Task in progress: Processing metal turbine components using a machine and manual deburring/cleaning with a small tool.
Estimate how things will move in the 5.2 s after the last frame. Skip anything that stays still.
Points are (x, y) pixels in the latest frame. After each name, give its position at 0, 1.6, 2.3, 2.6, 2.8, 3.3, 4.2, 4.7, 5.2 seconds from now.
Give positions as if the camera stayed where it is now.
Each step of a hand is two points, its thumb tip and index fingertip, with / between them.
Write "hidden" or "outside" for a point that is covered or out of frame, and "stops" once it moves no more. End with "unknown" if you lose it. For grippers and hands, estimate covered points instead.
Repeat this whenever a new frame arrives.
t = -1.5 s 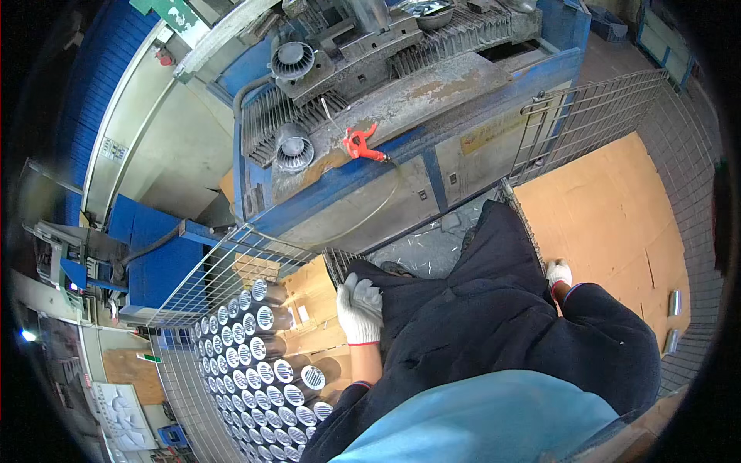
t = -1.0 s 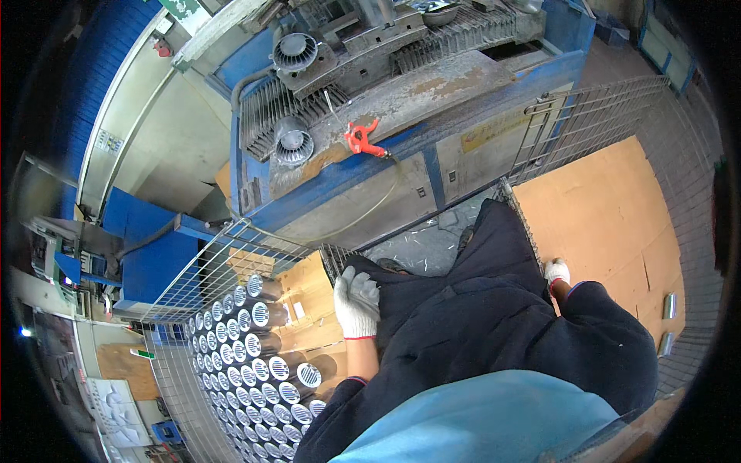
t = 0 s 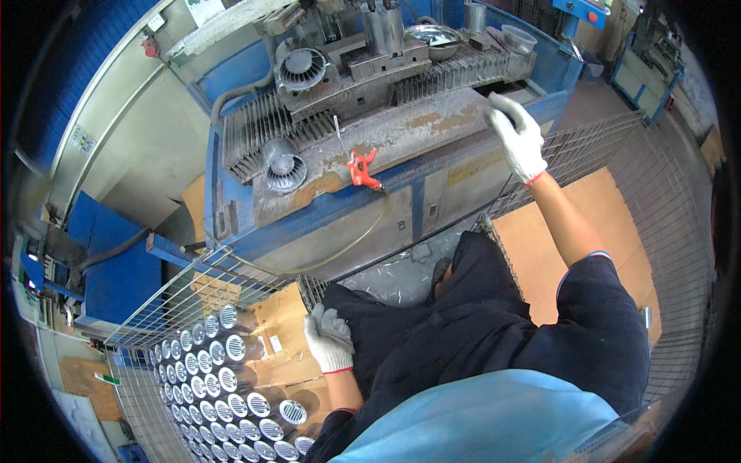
finned metal turbine cylinder: (384, 30) (429, 55) (425, 99) stops
finned metal turbine cylinder: (301, 66) (301, 66) (301, 66) (251, 89) (268, 86) (327, 71) (337, 60) hidden hidden
finned metal turbine cylinder: (282, 167) (282, 167) (282, 167) (282, 167) (282, 167) (282, 167) (275, 169) (251, 142) (252, 88)
left hand: (303, 317)/(318, 307) (295, 327)/(311, 316) (241, 150)/(223, 145) (238, 96)/(222, 93) (239, 88)/(236, 73) (264, 106)/(222, 74) (265, 170)/(256, 159) (223, 176)/(217, 154) (231, 94)/(222, 89)
right hand: (493, 113)/(493, 97) (415, 75)/(438, 41) (438, 104)/(447, 83) (452, 111)/(459, 79) (439, 101)/(439, 61) (354, 99)/(351, 54) (333, 61)/(367, 36) (388, 69)/(407, 40) (537, 220)/(543, 204)

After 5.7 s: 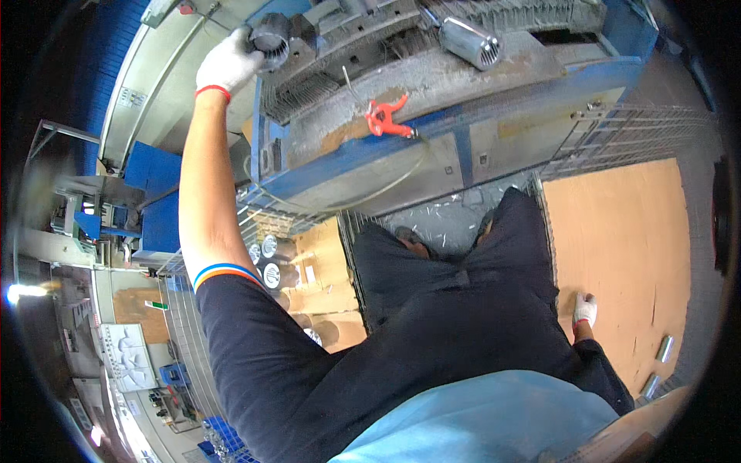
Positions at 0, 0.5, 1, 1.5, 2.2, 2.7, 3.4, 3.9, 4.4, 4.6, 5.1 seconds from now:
finned metal turbine cylinder: (322, 335) (322, 335) (322, 335) (322, 335) (328, 301) (321, 299) (301, 122) stops
left hand: (254, 52)/(244, 32) (289, 187)/(271, 170) (344, 292)/(337, 283) (319, 317)/(310, 311) (322, 325)/(312, 304) (311, 306)/(301, 294) (290, 122)/(281, 116) (291, 159)/(242, 158) (354, 286)/(349, 277) (349, 285)/(348, 274) (348, 256)/(354, 243)
right hand: (579, 290)/(584, 292) (567, 298)/(570, 300) (570, 288)/(571, 290) (571, 272)/(572, 274) (577, 280)/(576, 280) (575, 287)/(574, 286) (565, 289)/(570, 293) (569, 288)/(573, 291) (562, 271)/(564, 275) (559, 272)/(560, 275) (560, 289)/(561, 291)

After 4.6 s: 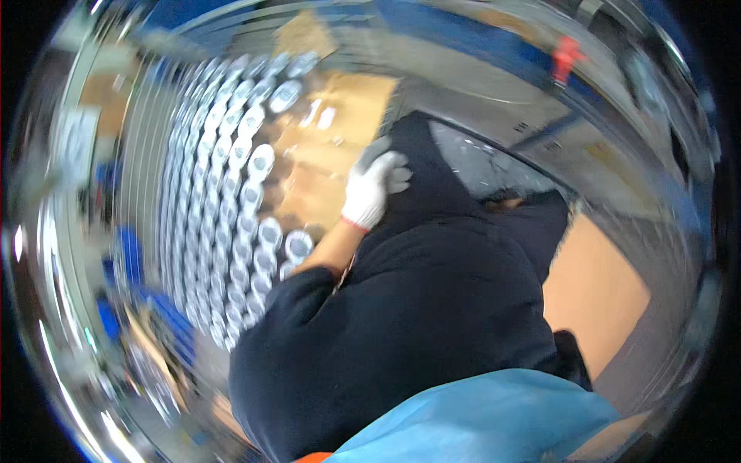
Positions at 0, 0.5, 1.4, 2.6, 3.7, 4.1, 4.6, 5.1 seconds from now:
finned metal turbine cylinder: (645, 85) (645, 85) (645, 85) (645, 85) (645, 85) (645, 85) (645, 79) (693, 225)
left hand: (390, 156)/(387, 144) (411, 126)/(418, 119) (399, 146)/(402, 132) (384, 152)/(381, 138) (382, 151)/(380, 139) (385, 147)/(384, 136) (485, 101)/(480, 89) (568, 79)/(555, 61)
right hand: (528, 281)/(526, 285) (521, 297)/(518, 298) unknown

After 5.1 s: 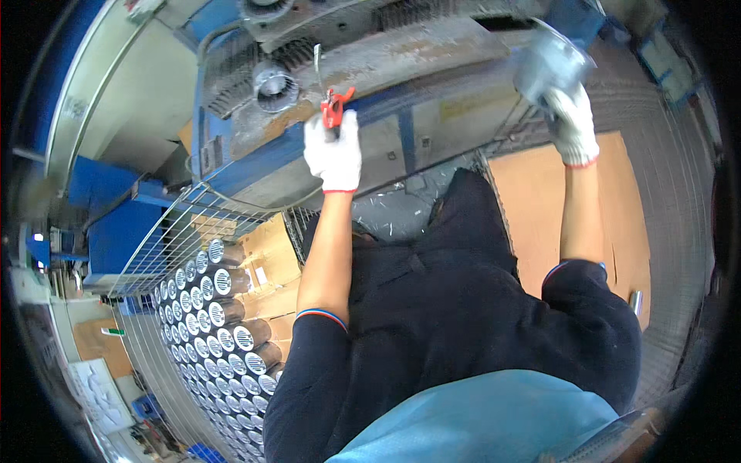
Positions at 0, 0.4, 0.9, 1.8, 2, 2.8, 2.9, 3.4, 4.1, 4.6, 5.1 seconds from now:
finned metal turbine cylinder: (551, 66) (545, 208) (556, 243) (562, 234) (562, 231) (565, 229) (566, 229) (566, 228) (573, 230) (590, 308) (609, 318)
red air blow gun: (335, 110) (509, 201) (530, 233) (533, 232) (536, 233) (531, 235) (531, 234) (530, 235) (527, 235) (407, 134) (329, 114)
left hand: (351, 112)/(334, 110) (503, 214)/(495, 195) (523, 242)/(521, 230) (528, 243)/(516, 232) (533, 243)/(521, 233) (528, 245)/(513, 236) (528, 246)/(512, 234) (526, 245)/(514, 235) (524, 246)/(515, 232) (426, 146)/(414, 136) (341, 112)/(323, 99)
right hand: (547, 84)/(545, 58) (534, 228)/(554, 205) (536, 260)/(561, 241) (540, 251)/(566, 231) (539, 250)/(565, 230) (541, 249)/(566, 230) (541, 250)/(564, 231) (538, 250)/(563, 231) (535, 252)/(558, 232) (577, 312)/(584, 317) (575, 282)/(587, 272)

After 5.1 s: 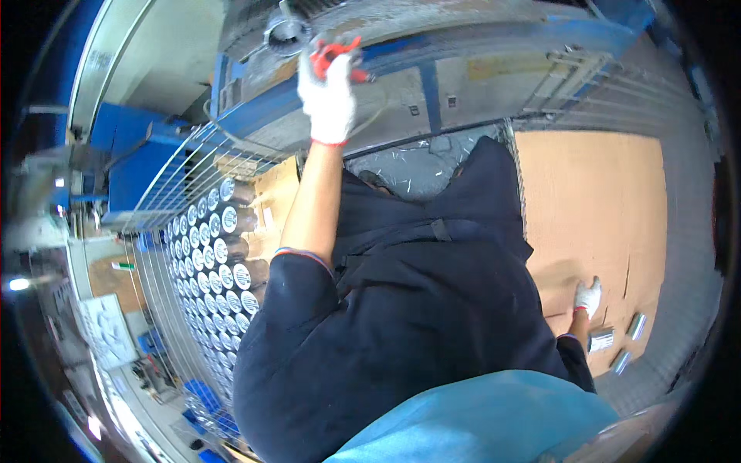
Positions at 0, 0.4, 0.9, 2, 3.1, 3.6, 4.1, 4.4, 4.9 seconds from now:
red air blow gun: (335, 58) (342, 44) stops
left hand: (346, 57)/(331, 43) (366, 91)/(327, 73) (280, 224)/(278, 218) (291, 193)/(310, 180) (292, 190)/(312, 181) (290, 192)/(312, 181) (292, 191)/(307, 181) (292, 194)/(307, 182) (285, 191)/(303, 186)
right hand: (583, 283)/(597, 277) (551, 221)/(562, 214) (529, 234)/(534, 232) (525, 233)/(531, 234) (529, 232)/(533, 232) (526, 233)/(533, 233) (526, 234)/(531, 235) (528, 235)/(532, 236) (557, 152)/(559, 152)

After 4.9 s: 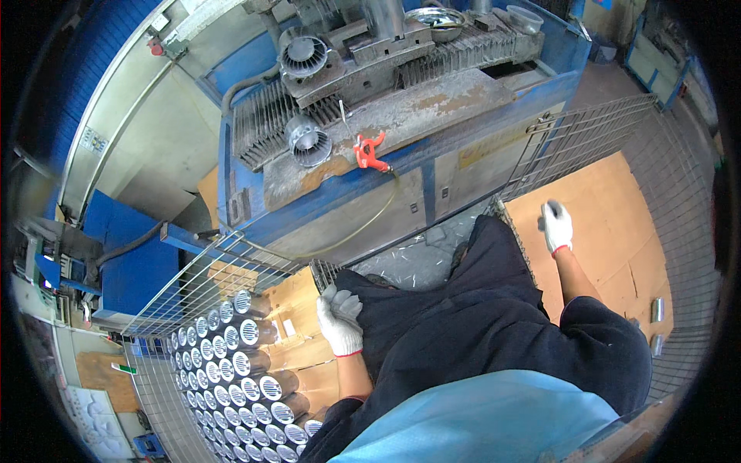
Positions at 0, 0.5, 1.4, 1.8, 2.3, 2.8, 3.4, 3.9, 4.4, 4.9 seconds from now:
finned metal turbine cylinder: (386, 17) (386, 17) (413, 63) (417, 82) stops
finned metal turbine cylinder: (303, 54) (303, 54) (303, 54) (255, 78) (343, 77) (344, 49) (338, 51) hidden hidden hidden
finned metal turbine cylinder: (308, 141) (308, 141) (308, 141) (308, 141) (308, 141) (308, 141) (288, 144) (251, 87) (246, 83) (249, 80)
left hand: (317, 298)/(333, 292) (311, 307)/(327, 299) (258, 270)/(264, 258) (242, 92)/(223, 98) (318, 49)/(306, 26) (295, 140)/(278, 131) (270, 152)/(262, 142) (237, 93)/(227, 95) (225, 91)/(215, 102) (240, 92)/(225, 91)
right hand: (545, 207)/(545, 206) (471, 73)/(478, 52) (417, 86)/(420, 42) (426, 96)/(421, 64) (351, 92)/(337, 23) (331, 36)/(341, 6) (330, 43)/(363, 10) (449, 94)/(464, 58) (571, 259)/(580, 248) (574, 308)/(582, 303)

